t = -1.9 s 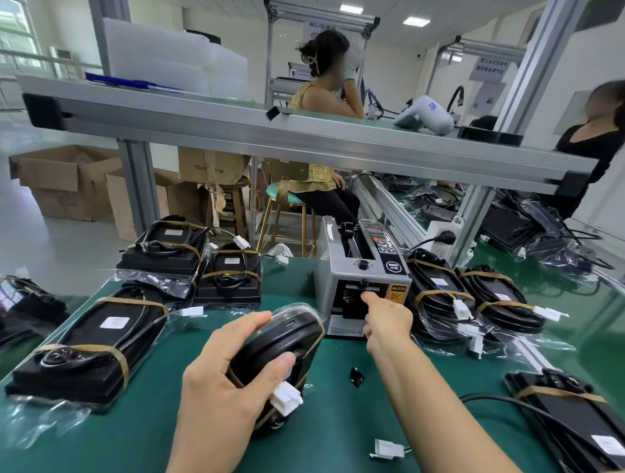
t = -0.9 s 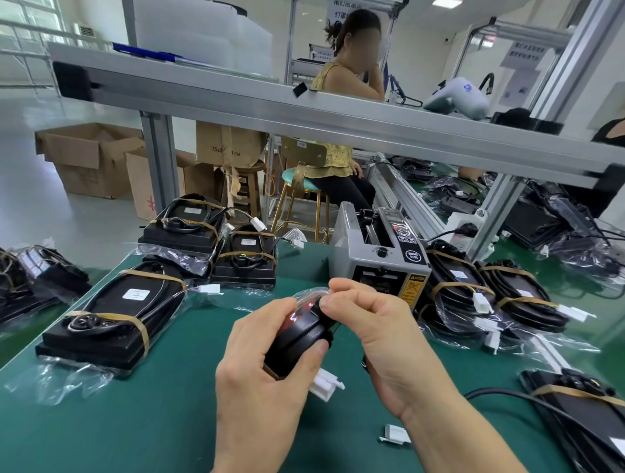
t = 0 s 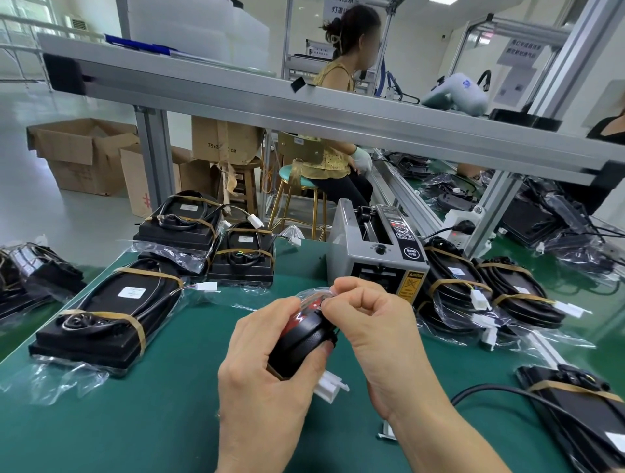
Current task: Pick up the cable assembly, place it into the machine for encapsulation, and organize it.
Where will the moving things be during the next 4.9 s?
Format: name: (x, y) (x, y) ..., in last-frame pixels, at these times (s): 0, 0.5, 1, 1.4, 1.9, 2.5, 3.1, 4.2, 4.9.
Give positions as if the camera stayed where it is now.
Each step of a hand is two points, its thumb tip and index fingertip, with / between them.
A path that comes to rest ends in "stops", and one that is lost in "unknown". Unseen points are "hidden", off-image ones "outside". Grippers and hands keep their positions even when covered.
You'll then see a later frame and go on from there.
black lamp and cable assembly with rubber bands: (303, 338) (299, 337) (306, 340) (313, 343) (309, 343) (287, 354) (276, 361) (286, 354) (289, 358)
small black tape scrap: (366, 360) (366, 360) (366, 360) (366, 360) (366, 360) (366, 360) (366, 360) (366, 360) (394, 333)
left hand: (330, 351)/(309, 299) (326, 350)/(306, 297) (336, 354)/(314, 302) (340, 359)/(321, 303) (339, 359)/(320, 302) (303, 375)/(281, 315) (277, 346)/(263, 314) (276, 398)/(265, 344) (284, 406)/(273, 352)
right hand: (319, 308)/(320, 320) (315, 307)/(317, 320) (323, 317)/(324, 328) (336, 321)/(341, 297) (327, 314)/(323, 298) (338, 371)/(330, 292) (301, 364)/(279, 317) (393, 322)/(384, 322) (403, 335)/(402, 351)

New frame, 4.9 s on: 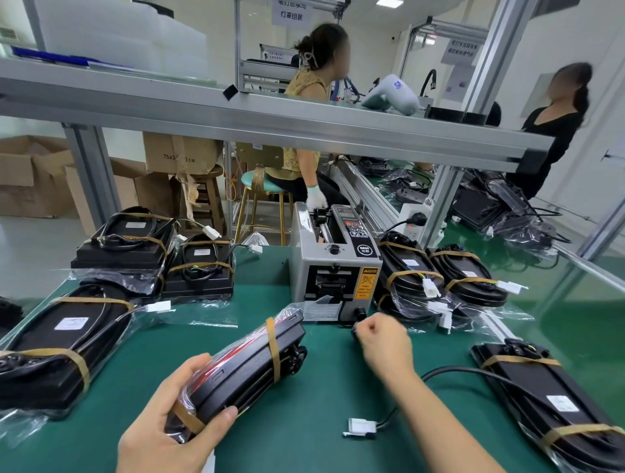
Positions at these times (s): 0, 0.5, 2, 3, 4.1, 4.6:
black lamp and cable assembly with rubber bands: (244, 371) (243, 372) (243, 370) (234, 389) (237, 382) (217, 400)
left hand: (243, 420)/(224, 367) (244, 426)/(236, 374) (246, 424)/(225, 369) (260, 419)/(226, 367) (253, 422)/(225, 367) (197, 459)/(190, 388)
right hand: (365, 330)/(364, 346) (382, 315)/(379, 319) (335, 275)/(337, 279) (234, 386)/(227, 395) (225, 395)/(249, 333) (283, 348)/(275, 314)

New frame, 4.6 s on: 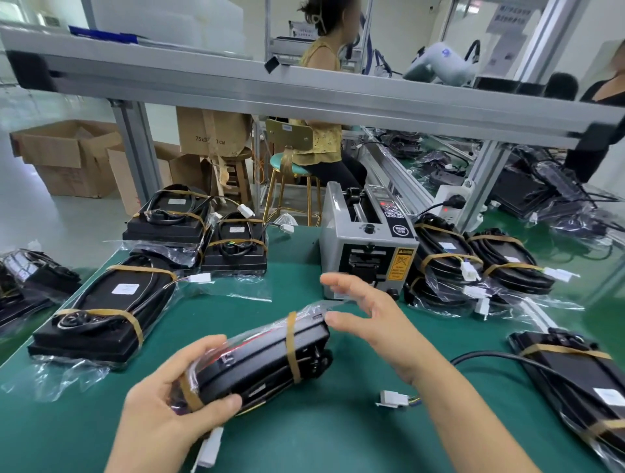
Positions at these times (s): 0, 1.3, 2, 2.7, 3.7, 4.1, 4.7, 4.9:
black lamp and cable assembly with rubber bands: (259, 363) (298, 349) (298, 342) (302, 339) (304, 340) (303, 340) (262, 342) (265, 339)
left hand: (241, 414)/(235, 350) (296, 364)/(305, 319) (295, 352)/(303, 296) (296, 348)/(302, 301) (293, 348)/(303, 302) (294, 347)/(300, 308) (248, 369)/(243, 281) (237, 370)/(229, 278)
right hand: (319, 321)/(312, 288) (370, 260)/(373, 266) (328, 304)/(330, 321) (319, 309)/(327, 333) (326, 308)/(331, 305) (312, 310)/(335, 288) (297, 355)/(306, 259) (290, 344)/(294, 258)

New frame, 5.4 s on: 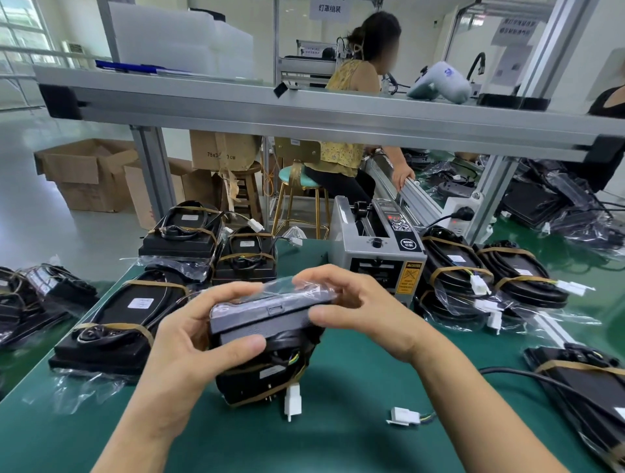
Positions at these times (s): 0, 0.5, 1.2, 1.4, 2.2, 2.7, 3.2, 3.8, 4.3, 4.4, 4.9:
black lamp and cable assembly with rubber bands: (266, 341) (283, 336) (287, 333) (289, 333) (293, 336) (290, 336) (290, 337) (292, 338) (291, 339) (289, 339) (249, 356)
left hand: (266, 358)/(261, 291) (287, 359)/(284, 289) (298, 372)/(286, 304) (301, 374)/(292, 308) (312, 370)/(298, 308) (307, 370)/(296, 309) (309, 372)/(298, 311) (310, 370)/(296, 310) (309, 371)/(297, 310) (304, 374)/(291, 311) (212, 378)/(218, 316)
right hand: (304, 320)/(290, 286) (356, 291)/(348, 298) (376, 273)/(379, 276) (375, 274)/(384, 281) (316, 305)/(314, 314) (310, 307)/(309, 313) (309, 308)/(310, 317) (310, 305)/(314, 315) (298, 317)/(318, 266) (289, 324)/(311, 265) (303, 375)/(293, 294)

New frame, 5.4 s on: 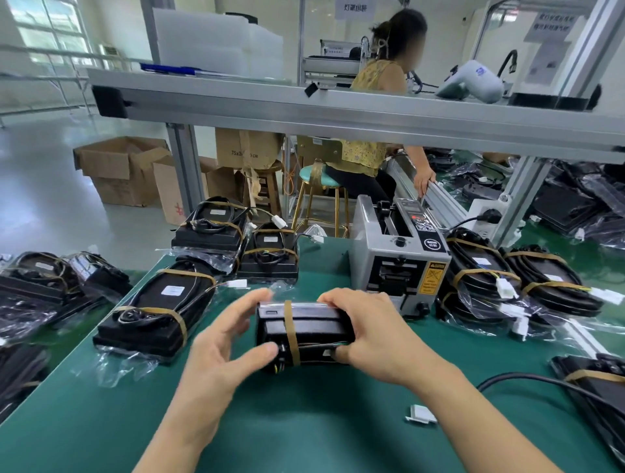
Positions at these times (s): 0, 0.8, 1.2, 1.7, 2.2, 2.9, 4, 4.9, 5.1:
black lamp and cable assembly with rubber bands: (305, 335) (320, 337) (318, 341) (308, 344) (301, 352) (295, 358) (303, 349) (320, 340) (323, 342)
left hand: (282, 361)/(275, 296) (305, 378)/(283, 322) (302, 386)/(288, 329) (312, 377)/(297, 333) (318, 376)/(300, 330) (315, 379)/(298, 332) (314, 379)/(302, 336) (330, 338)/(334, 325) (322, 345)/(336, 331)
right hand: (328, 346)/(313, 306) (410, 286)/(404, 283) (399, 272)/(405, 275) (342, 305)/(339, 316) (305, 341)/(301, 354) (305, 340)/(306, 358) (290, 345)/(306, 301) (358, 317)/(354, 306) (410, 284)/(404, 284)

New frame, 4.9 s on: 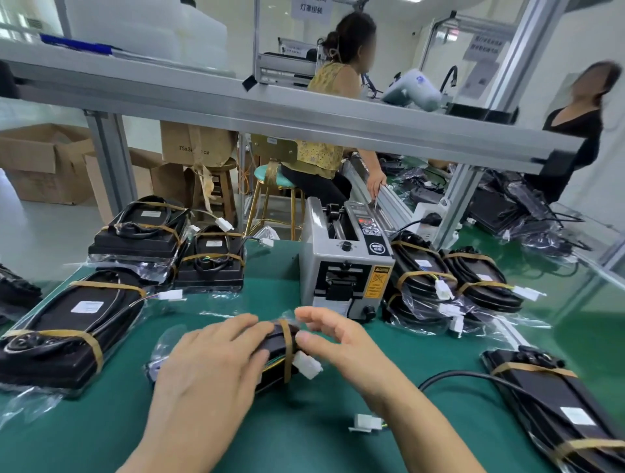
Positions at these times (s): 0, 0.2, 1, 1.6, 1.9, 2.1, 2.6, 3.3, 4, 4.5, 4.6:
black lamp and cable assembly with rubber bands: (259, 356) (262, 358) (254, 364) (262, 365) stops
left hand: (267, 355)/(274, 339) (261, 361)/(276, 345) (258, 328)/(261, 333) (248, 314)/(247, 327) (247, 315)/(248, 328) stops
right hand: (301, 327)/(298, 315) (357, 289)/(351, 289) (342, 274)/(343, 279) (283, 335)/(282, 351) (280, 337)/(279, 350) (280, 340)/(280, 359) (285, 340)/(288, 360) (285, 340)/(286, 361) (279, 342)/(286, 362) (288, 346)/(293, 319) (286, 336)/(303, 311)

